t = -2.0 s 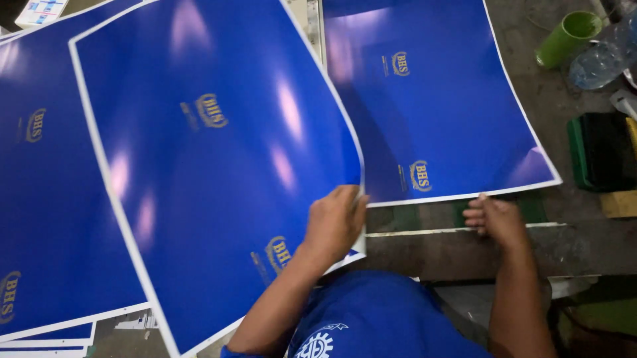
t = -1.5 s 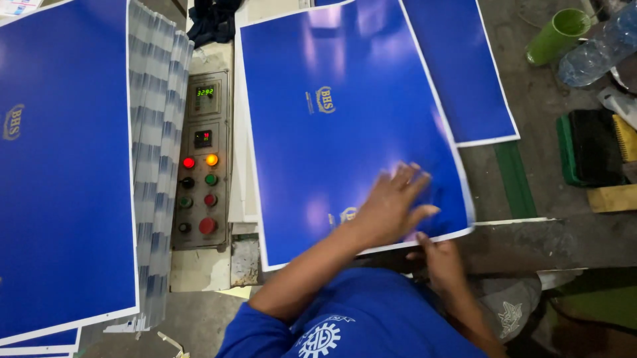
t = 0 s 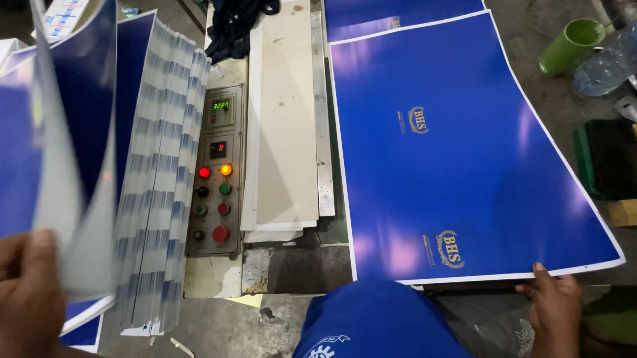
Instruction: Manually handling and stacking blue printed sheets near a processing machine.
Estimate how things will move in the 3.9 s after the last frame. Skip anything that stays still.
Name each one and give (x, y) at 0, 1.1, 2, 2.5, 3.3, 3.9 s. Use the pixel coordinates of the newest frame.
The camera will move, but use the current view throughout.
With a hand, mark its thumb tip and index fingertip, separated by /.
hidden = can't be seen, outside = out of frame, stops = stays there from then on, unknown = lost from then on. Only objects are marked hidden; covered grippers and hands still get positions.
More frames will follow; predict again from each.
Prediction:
blue printed sheet: (453, 154) outside stops
blue printed sheet: (60, 139) (205, 160) (387, 142) (433, 143) (429, 140) outside
blue printed sheet: hidden (47, 209) (89, 167) (76, 164) (174, 143) (225, 135)
left hand: (44, 247)/(57, 265) (372, 189)/(369, 185) (215, 259)/(167, 220) (156, 233)/(140, 219) (272, 201)/(268, 190) (322, 214)/(323, 195)
right hand: (537, 264)/(538, 264) (408, 246)/(408, 216) (488, 234)/(488, 227) (536, 253)/(535, 249) (514, 249)/(513, 245) (460, 209)/(459, 200)

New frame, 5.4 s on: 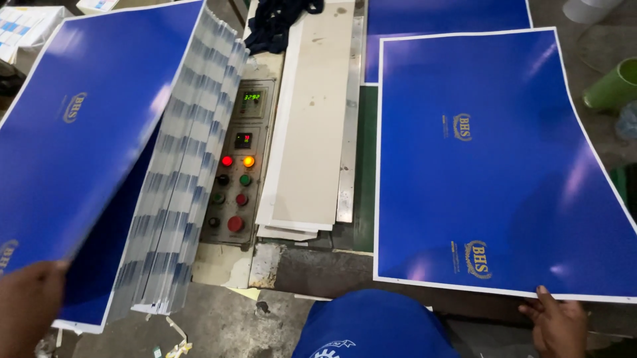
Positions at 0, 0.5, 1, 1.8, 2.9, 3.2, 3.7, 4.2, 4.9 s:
blue printed sheet: (488, 164) (496, 169) (471, 140) outside outside outside outside outside hidden
blue printed sheet: (85, 139) (147, 168) (187, 172) (341, 176) (456, 167) (482, 168) (500, 146) outside outside
blue printed sheet: hidden (71, 179) (71, 179) (71, 179) (61, 148) (101, 165) (250, 147) (345, 157) (421, 152)
left hand: (64, 267)/(62, 279) (248, 201)/(244, 202) (311, 198)/(307, 192) (440, 211)/(435, 200) (64, 247)/(59, 251) (189, 203)/(181, 212) (347, 177)/(340, 180) (425, 184)/(416, 181) (305, 190)/(295, 170)
right hand: (543, 288)/(548, 279) (528, 296)/(529, 291) (505, 248)/(509, 242) (420, 253)/(418, 247) (542, 275)/(549, 264) (553, 288)/(556, 282) (528, 261)/(533, 256) (480, 244)/(483, 232) (497, 258)/(500, 251)

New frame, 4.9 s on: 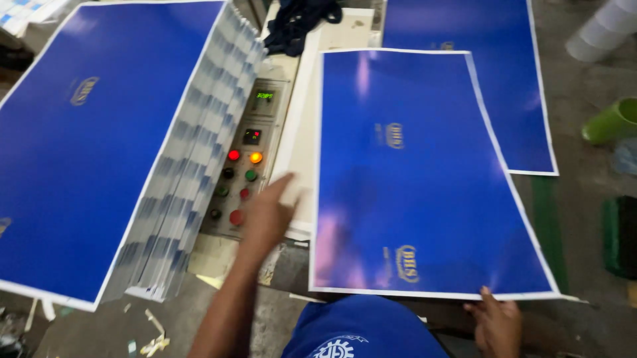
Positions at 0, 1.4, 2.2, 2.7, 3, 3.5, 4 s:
blue printed sheet: (418, 174) (477, 193) (449, 35) stops
blue printed sheet: (95, 139) (193, 149) (297, 150) (400, 165) (412, 173) (450, 184) (476, 189)
blue printed sheet: hidden (96, 145) (96, 145) (96, 145) (96, 145) (54, 138) (95, 129)
left hand: (300, 197)/(293, 176) (299, 187)/(293, 187) (379, 201)/(376, 194) (452, 228)/(445, 213) (245, 183)/(244, 168) (106, 238)/(90, 247) (165, 190)/(159, 199)
right hand: (485, 289)/(488, 282) (534, 325)/(543, 321) (485, 267)/(487, 257) (444, 271)/(444, 263) (479, 278)/(484, 267) (523, 297)/(536, 286) (535, 321)/(545, 311)

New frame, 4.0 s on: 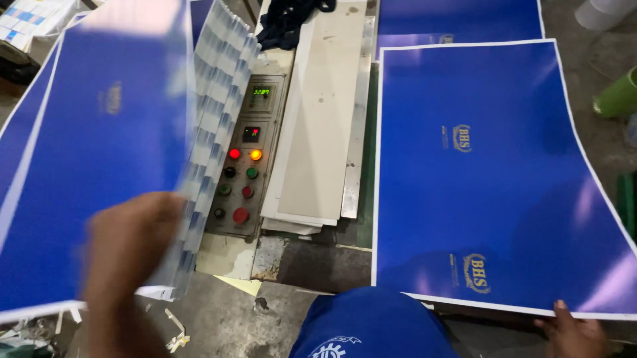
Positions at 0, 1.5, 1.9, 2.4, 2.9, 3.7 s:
blue printed sheet: (488, 174) (467, 7) stops
blue printed sheet: (105, 149) (435, 155) (452, 164) (476, 170) (493, 171) (499, 120)
blue printed sheet: (18, 129) (18, 129) (18, 129) (82, 147) (164, 157) (313, 150)
left hand: (175, 204)/(171, 213) (476, 200)/(463, 183) (177, 209)/(163, 209) (97, 245)/(92, 257) (262, 192)/(257, 193) (397, 180)/(393, 170)
right hand: (558, 302)/(567, 291) (482, 257)/(481, 251) (520, 267)/(527, 249) (553, 287)/(563, 280) (553, 293)/(559, 285) (531, 228)/(526, 228)

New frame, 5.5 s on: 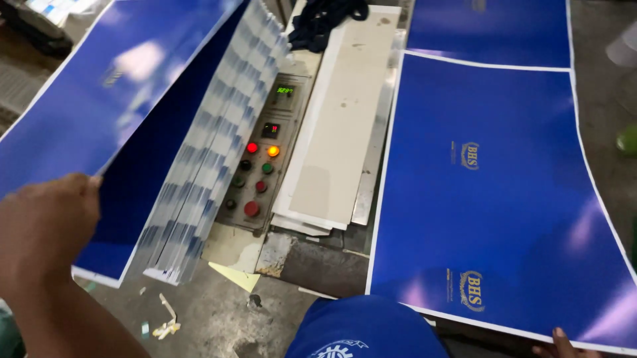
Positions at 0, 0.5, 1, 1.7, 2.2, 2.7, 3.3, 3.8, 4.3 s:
blue printed sheet: (493, 194) (506, 194) (511, 153) (532, 55) stops
blue printed sheet: (105, 99) (246, 143) (326, 162) (415, 167) (474, 187) (491, 195) (498, 203) (502, 163) (502, 10)
blue printed sheet: hidden (161, 136) (161, 136) (161, 136) (161, 136) (140, 119) (140, 89) (178, 166) (233, 154)
left hand: (102, 185)/(91, 201) (353, 179)/(344, 183) (385, 183)/(380, 184) (509, 236)/(503, 229) (250, 176)/(245, 162) (156, 219)/(112, 216) (86, 207)/(87, 217) (275, 195)/(267, 194) (362, 205)/(359, 192)
right hand: (572, 337)/(579, 329) (553, 335)/(565, 325) (547, 266)/(548, 264) (456, 287)/(461, 272) (524, 308)/(525, 306) (556, 331)/(563, 327) (553, 338)/(561, 333) (552, 279)/(552, 279) (468, 272)/(466, 259)

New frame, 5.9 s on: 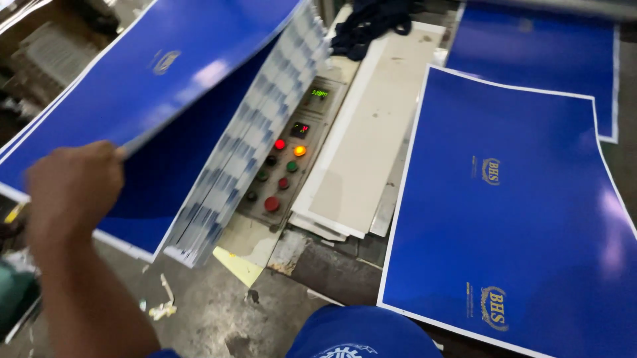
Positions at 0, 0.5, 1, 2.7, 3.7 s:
blue printed sheet: hidden (539, 231) (547, 176) (591, 49) (591, 49)
blue printed sheet: (159, 85) (230, 138) (286, 150) (522, 231) (534, 190)
blue printed sheet: (164, 179) (164, 179) (164, 179) (185, 107) (304, 148)
left hand: (129, 157)/(122, 168) (325, 185)/(323, 182) (385, 208)/(384, 202) (205, 183)/(196, 185) (415, 206)/(404, 207)

